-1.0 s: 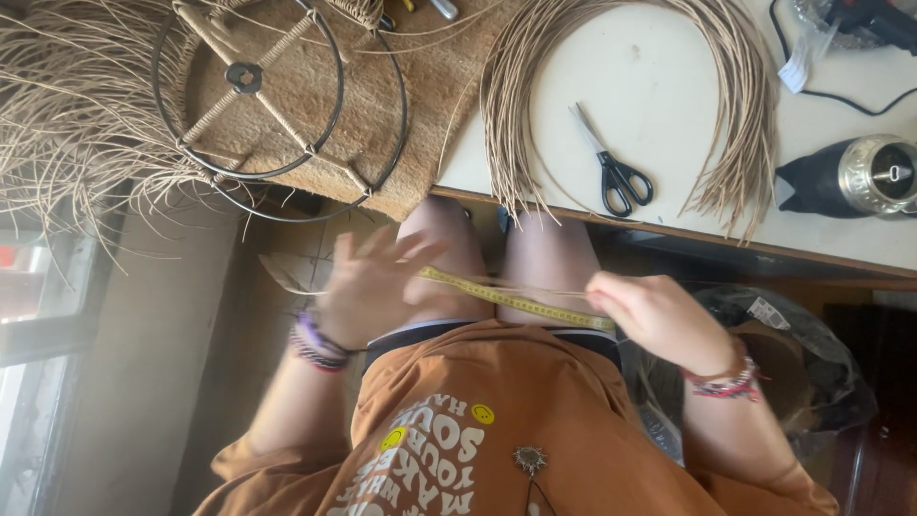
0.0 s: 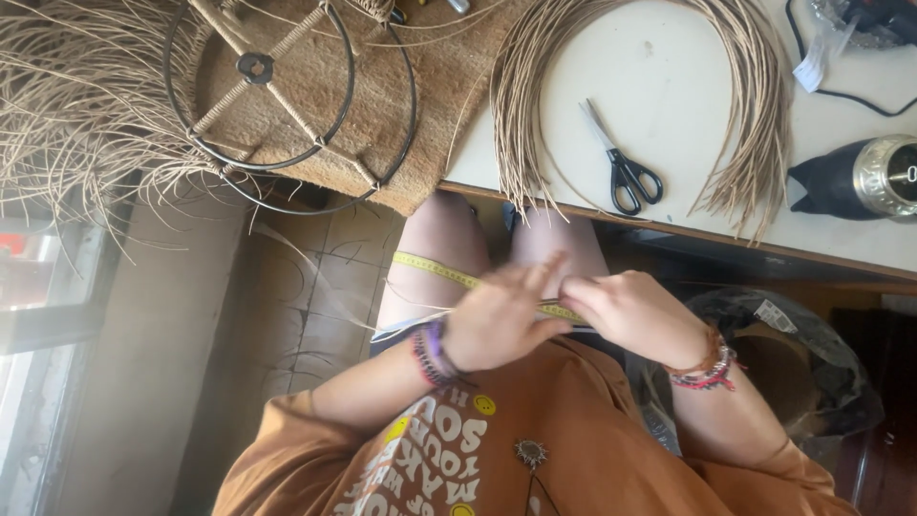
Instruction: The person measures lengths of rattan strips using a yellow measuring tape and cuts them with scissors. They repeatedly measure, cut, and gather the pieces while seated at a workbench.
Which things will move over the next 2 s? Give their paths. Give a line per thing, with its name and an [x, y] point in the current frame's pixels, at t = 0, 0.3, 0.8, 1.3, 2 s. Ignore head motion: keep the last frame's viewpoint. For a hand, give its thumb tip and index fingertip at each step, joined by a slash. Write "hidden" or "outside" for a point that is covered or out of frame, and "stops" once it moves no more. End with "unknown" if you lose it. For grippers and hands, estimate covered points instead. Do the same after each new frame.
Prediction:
black-handled scissors: [620, 162] [620, 162] [630, 161] [592, 299] [580, 291]
thin rattan strip: [549, 301] [573, 261] [544, 247] [528, 236] [553, 306]
left hand: [573, 329]/[562, 254] [547, 280]/[541, 296] [522, 263]/[516, 280] [507, 252]/[499, 262] [538, 310]/[533, 318]
right hand: [574, 305]/[559, 295] [618, 227]/[614, 219] [633, 197]/[651, 167] [596, 347]/[574, 313] [582, 330]/[561, 332]

